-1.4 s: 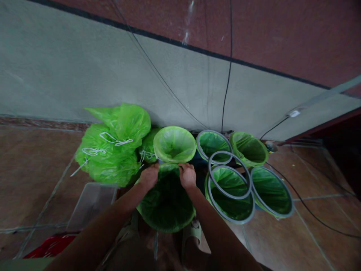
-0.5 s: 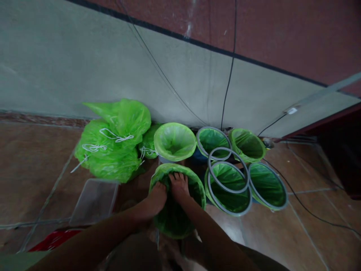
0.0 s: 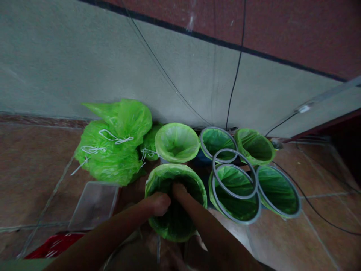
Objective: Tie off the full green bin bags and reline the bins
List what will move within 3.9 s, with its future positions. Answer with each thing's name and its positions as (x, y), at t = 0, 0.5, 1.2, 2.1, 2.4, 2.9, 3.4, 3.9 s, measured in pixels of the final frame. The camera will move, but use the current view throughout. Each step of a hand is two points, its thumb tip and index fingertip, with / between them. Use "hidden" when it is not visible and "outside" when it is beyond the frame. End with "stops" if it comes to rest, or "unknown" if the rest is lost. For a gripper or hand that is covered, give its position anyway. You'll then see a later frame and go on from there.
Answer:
bin lined with a green bag: (176, 202) (174, 204) (168, 205) (166, 208) (166, 208) (165, 208) (171, 209) (171, 210)
left hand: (167, 211)/(165, 214) (157, 176)/(156, 175) unknown
right hand: (175, 188)/(172, 188) (169, 169)/(165, 168) (183, 174)/(182, 171) (177, 173)/(174, 169) (177, 175)/(175, 168) (173, 173)/(170, 172) (190, 181)/(192, 172) (180, 175)/(177, 170)

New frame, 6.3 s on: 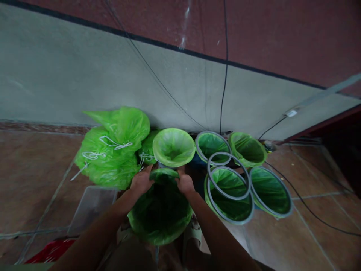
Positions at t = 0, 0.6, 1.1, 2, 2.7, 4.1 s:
left hand: (153, 181)/(153, 167) (149, 175)/(149, 171) (151, 185)/(153, 185) (150, 179)/(152, 170) (157, 177)/(157, 164) (158, 170)/(155, 170)
right hand: (177, 181)/(178, 172) (169, 174)/(168, 170) unknown

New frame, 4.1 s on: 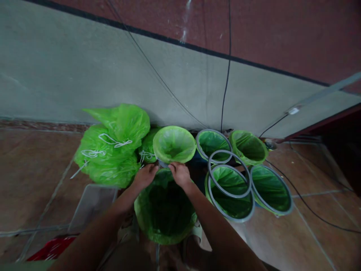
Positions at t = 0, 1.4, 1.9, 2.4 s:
left hand: (158, 168)/(155, 169) (159, 172)/(158, 172) (151, 182)/(150, 165) (142, 177)/(139, 169)
right hand: (170, 167)/(171, 167) (174, 171)/(172, 168) (181, 176)/(183, 168) (234, 185)/(236, 188)

